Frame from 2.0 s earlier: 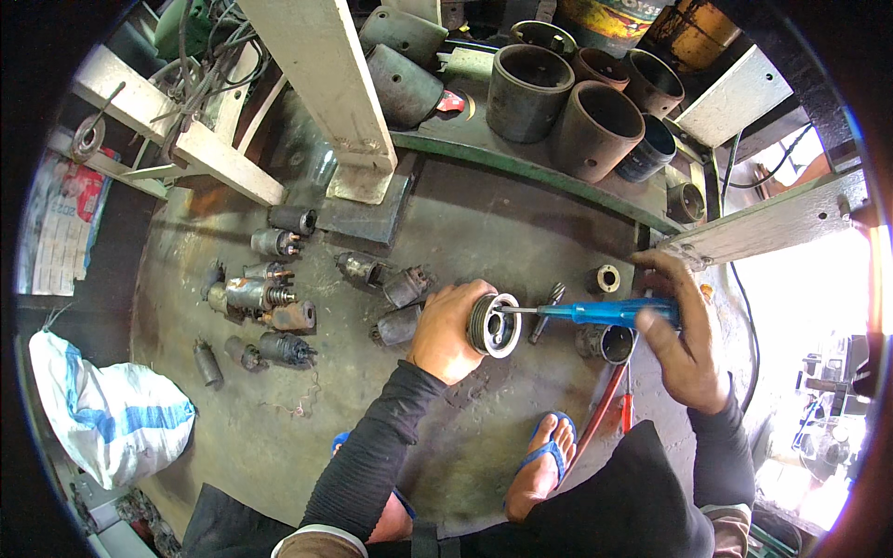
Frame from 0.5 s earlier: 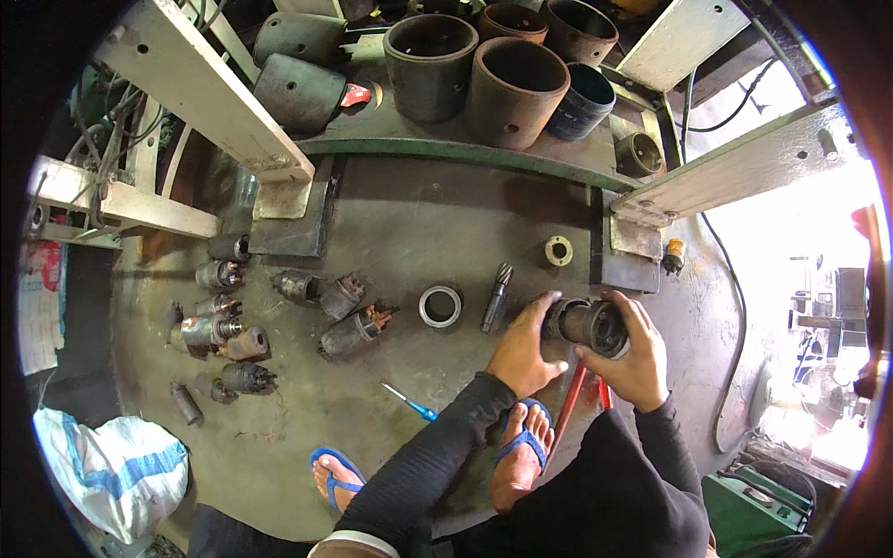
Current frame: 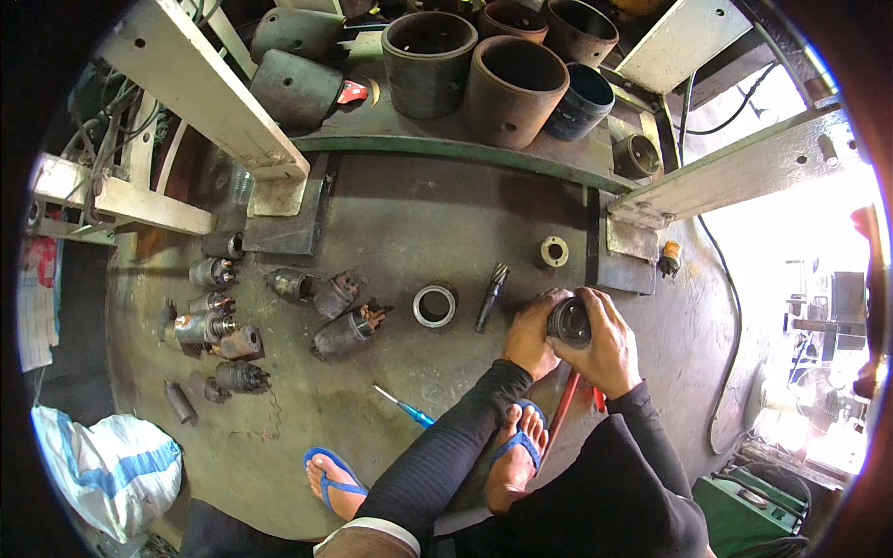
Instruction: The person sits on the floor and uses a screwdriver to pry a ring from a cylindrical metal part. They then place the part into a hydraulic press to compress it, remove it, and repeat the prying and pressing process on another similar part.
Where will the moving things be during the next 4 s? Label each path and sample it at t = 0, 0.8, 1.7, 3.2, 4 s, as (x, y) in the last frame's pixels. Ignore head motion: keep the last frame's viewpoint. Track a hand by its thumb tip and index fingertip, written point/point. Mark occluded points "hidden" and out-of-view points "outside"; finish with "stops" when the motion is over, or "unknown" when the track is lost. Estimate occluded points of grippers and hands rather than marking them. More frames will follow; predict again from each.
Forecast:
cylindrical metal housing: (571, 321) (390, 205) hidden hidden hidden
left hand: (565, 333)/(564, 293) (498, 319)/(399, 167) unknown
right hand: (557, 343)/(583, 289) (486, 315)/(470, 306) unknown

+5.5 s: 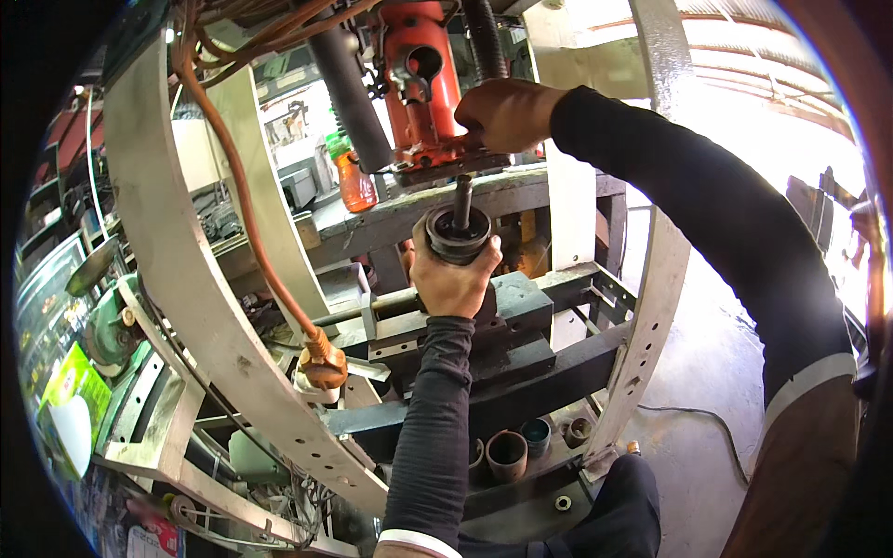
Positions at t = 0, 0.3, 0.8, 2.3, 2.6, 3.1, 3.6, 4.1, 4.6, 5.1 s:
cylindrical metal housing: (459, 240) (453, 238) (453, 237) (445, 233) (440, 232) (440, 227) (439, 224) (436, 223) (434, 223) (441, 221)
short steel rod: (462, 202) (457, 195) (455, 194) (443, 183) (436, 180) (431, 178) stops
left hand: (486, 242)/(445, 219) (486, 234)/(449, 215) (485, 233)/(447, 213) (478, 221)/(444, 212) (470, 216)/(440, 211) (467, 211)/(439, 209) (464, 206)/(437, 203) (465, 205)/(436, 202) (466, 201)/(431, 203) (470, 199)/(435, 202)
right hand: (467, 140)/(481, 137) (468, 127)/(473, 118) (461, 124)/(494, 128) (463, 111)/(471, 109) (463, 111)/(468, 105) (482, 119)/(488, 114) (477, 111)/(480, 108) (469, 110)/(477, 102) (446, 79)/(448, 68) (380, 38)/(388, 17)

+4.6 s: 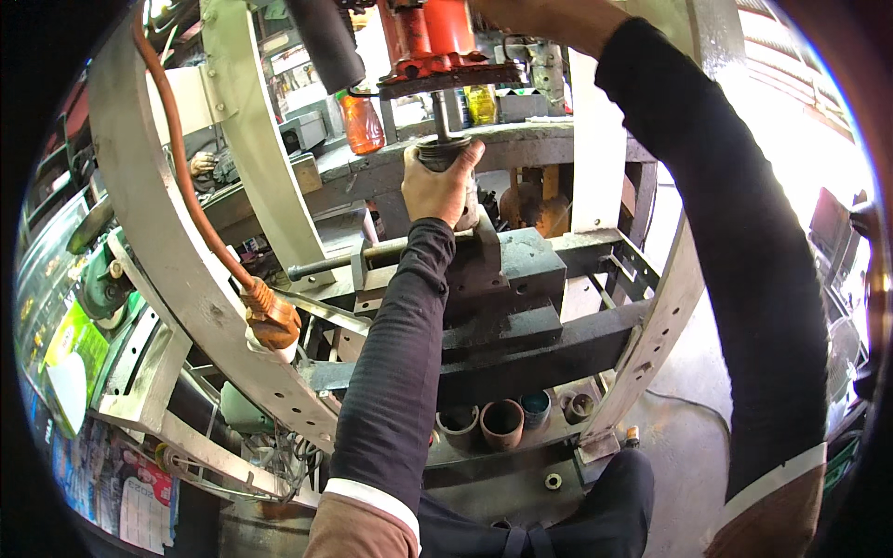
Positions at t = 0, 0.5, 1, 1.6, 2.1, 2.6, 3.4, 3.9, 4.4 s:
cylindrical metal housing: (446, 170) (454, 167) (451, 167) (453, 167) (455, 166) (442, 193) hidden hidden hidden
left hand: (483, 147)/(446, 148) (487, 146)/(450, 147) (487, 150)/(454, 150) (486, 145)/(451, 145) (489, 147)/(452, 147) (439, 110)/(415, 102) (418, 106)/(398, 105) (433, 104)/(414, 98) unknown
right hand: (461, 10)/(466, 1) outside outside outside outside outside outside (661, 112)/(641, 78) outside/(605, 556)

